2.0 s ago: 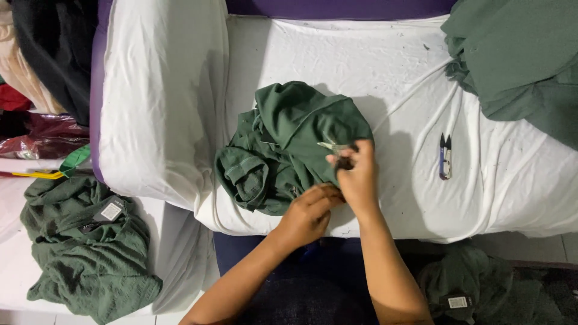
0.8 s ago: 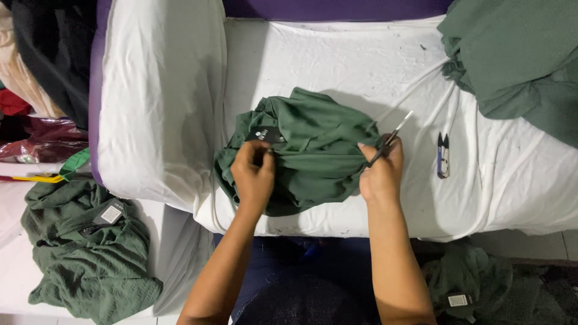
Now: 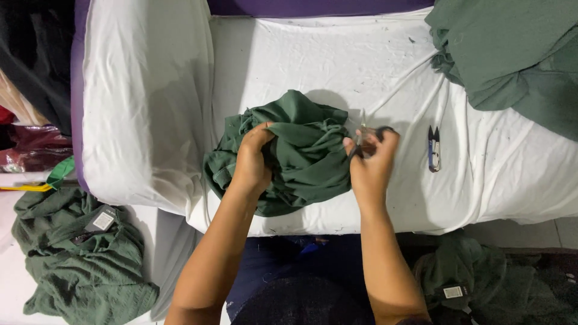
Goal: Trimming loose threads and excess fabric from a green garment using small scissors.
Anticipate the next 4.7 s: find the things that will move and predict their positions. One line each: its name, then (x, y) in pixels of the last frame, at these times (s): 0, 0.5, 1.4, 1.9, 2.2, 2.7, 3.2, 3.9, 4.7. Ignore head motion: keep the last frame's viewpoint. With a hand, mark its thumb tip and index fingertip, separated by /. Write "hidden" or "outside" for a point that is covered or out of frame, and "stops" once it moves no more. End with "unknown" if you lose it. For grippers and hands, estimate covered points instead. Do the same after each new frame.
green shirt with black tag: (289, 153) (284, 152) (280, 150) (281, 142) (281, 146) (279, 139) (284, 144) (278, 155) (279, 153)
black-handled scissors: (364, 134) (369, 150) (322, 163) (358, 147) (360, 142) (321, 170) (368, 156) (369, 156) (373, 154)
left hand: (273, 139)/(284, 132) (260, 131)/(267, 138) (286, 194)/(290, 200) (299, 173)/(278, 149) (271, 152)/(280, 149) (280, 151)/(291, 153) (281, 151)/(272, 139) (405, 203)/(340, 178) (373, 145)/(246, 215)
right hand: (346, 140)/(372, 132) (339, 146)/(361, 145) (308, 168)/(330, 157) (327, 156)/(343, 149) (332, 152)/(347, 147) (309, 180)/(325, 164) (344, 151)/(365, 149) (343, 153)/(363, 154) (348, 150)/(367, 153)

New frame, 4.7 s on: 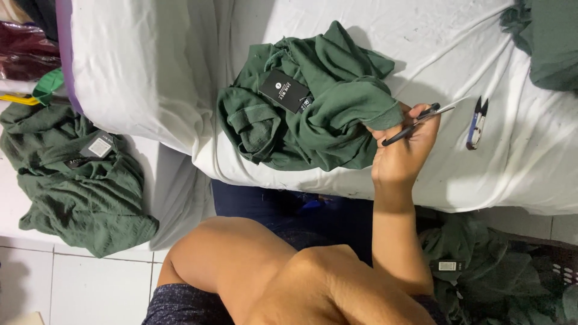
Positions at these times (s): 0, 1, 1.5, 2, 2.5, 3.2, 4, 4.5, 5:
green shirt with black tag: (307, 101) (341, 101) (351, 102) (334, 95) (327, 93) (323, 62) (340, 41) (324, 53) (331, 43)
black-handled scissors: (421, 119) (530, 84) (556, 51) (450, 85) (371, 106) outside (559, 21) (382, 62) (482, 25)
left hand: (499, 110)/(289, 177) (274, 120)/(272, 79) (271, 90)/(265, 70) (329, 124)/(321, 121) (311, 128)/(312, 109) outside (215, 42)/(229, 58) (237, 76)/(240, 42) outside
right hand: (391, 110)/(413, 117) (500, 99)/(548, 75) (527, 61)/outside (433, 84)/(469, 75) (362, 113)/(383, 101) outside outside (371, 77)/(402, 65) (455, 34)/(509, 25)

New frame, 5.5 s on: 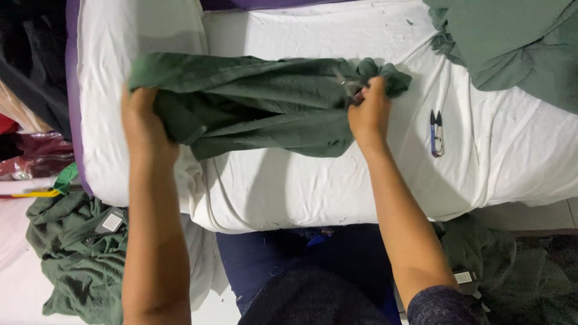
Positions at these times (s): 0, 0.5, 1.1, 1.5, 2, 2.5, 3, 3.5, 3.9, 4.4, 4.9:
green shirt with black tag: (266, 104) (279, 124) (281, 123) (283, 116) (292, 118) (291, 119) (290, 118) (286, 118) stops
black-handled scissors: (350, 88) (316, 106) (310, 92) (364, 105) (386, 152) (391, 166) (371, 180) (345, 196) (357, 202) (358, 206) (344, 195)
left hand: (157, 78)/(156, 59) (226, 180)/(225, 162) (206, 173)/(208, 159) (186, 172)/(182, 161) (283, 184)/(290, 180) (326, 180)/(338, 186) (306, 171)/(306, 168) (302, 180)/(301, 172) (291, 177)/(289, 164) (299, 189)/(278, 168) (308, 190)/(274, 164)
right hand: (355, 103)/(366, 87) (321, 113)/(327, 95) (327, 97)/(324, 77) (354, 105)/(367, 95) (369, 149)/(395, 147) (362, 163)/(384, 162) (339, 182)/(362, 177) (329, 193)/(352, 191) (329, 210)/(352, 182) (329, 221)/(339, 197) (332, 200)/(352, 198)

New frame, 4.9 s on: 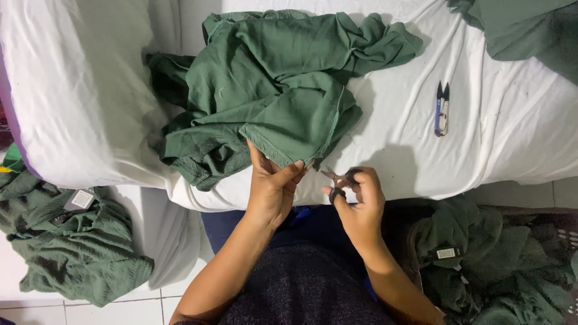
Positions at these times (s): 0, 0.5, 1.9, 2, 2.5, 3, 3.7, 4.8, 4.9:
black-handled scissors: (336, 180) (356, 164) (334, 176) (343, 164) (333, 141) (337, 148) (335, 148) (332, 175) (332, 175)
left hand: (296, 171)/(260, 139) (302, 163)/(255, 125) (301, 156)/(282, 131) (301, 158)/(284, 132) (301, 160)/(289, 138) (310, 165)/(306, 151) (304, 162)/(301, 157) (303, 166)/(285, 157) (303, 167)/(285, 157)
right hand: (323, 185)/(344, 184) (321, 159)/(342, 157) (315, 184)/(325, 175) (318, 168)/(333, 163) (312, 146)/(330, 142) (317, 153)/(340, 149) (316, 154)/(337, 150) (341, 192)/(355, 184) (344, 191)/(356, 184)

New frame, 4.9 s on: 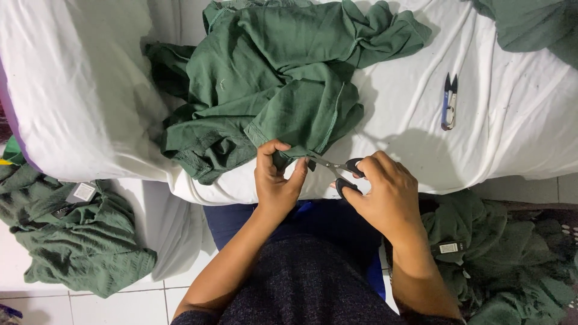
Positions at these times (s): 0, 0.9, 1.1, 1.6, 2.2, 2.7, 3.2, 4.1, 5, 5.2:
black-handled scissors: (334, 169) (352, 166) (343, 166) (337, 136) (340, 140) (346, 151) (348, 158) (347, 169) (326, 184) (324, 181)
left hand: (304, 160)/(287, 151) (301, 149)/(289, 138) (303, 155)/(290, 139) (313, 162)/(294, 143) (312, 163)/(294, 150) (319, 158)/(310, 137) (315, 155)/(315, 147) (315, 156)/(316, 152) stops
right hand: (346, 186)/(359, 179) (332, 177)/(356, 169) (327, 178)/(352, 175) (320, 144)/(336, 149) (327, 145)/(338, 152) (330, 151)/(341, 156) (334, 155)/(345, 162) (323, 167)/(335, 169) (320, 191)/(319, 208) (317, 191)/(321, 208)

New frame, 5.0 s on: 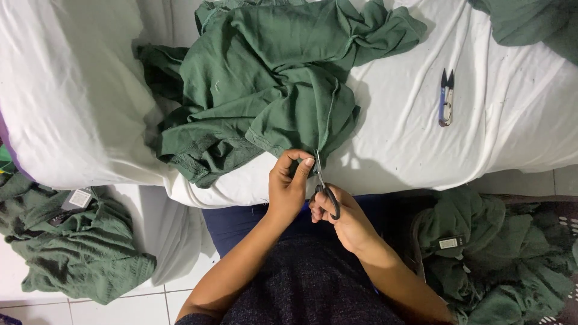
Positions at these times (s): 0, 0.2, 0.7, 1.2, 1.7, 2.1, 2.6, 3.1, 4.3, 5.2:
black-handled scissors: (323, 185) (322, 183) (352, 175) (353, 163) (370, 153) (346, 177) (321, 174) (347, 164) (324, 177) (339, 176)
left hand: (309, 156)/(310, 156) (310, 156)/(311, 158) (306, 164)/(306, 167) (314, 177)/(312, 172) (304, 166)/(299, 153) (296, 159)/(290, 147) (307, 165)/(295, 143) (309, 162)/(292, 142) (299, 160)/(277, 136) (296, 160)/(277, 137)
right hand: (318, 192)/(317, 209) (315, 193)/(320, 210) (337, 180)/(341, 191) (328, 161)/(352, 154) (343, 151)/(363, 149) (324, 175)/(344, 167) (324, 171)/(337, 166) (327, 165)/(351, 157) (314, 188)/(337, 185) (321, 186)/(343, 181)

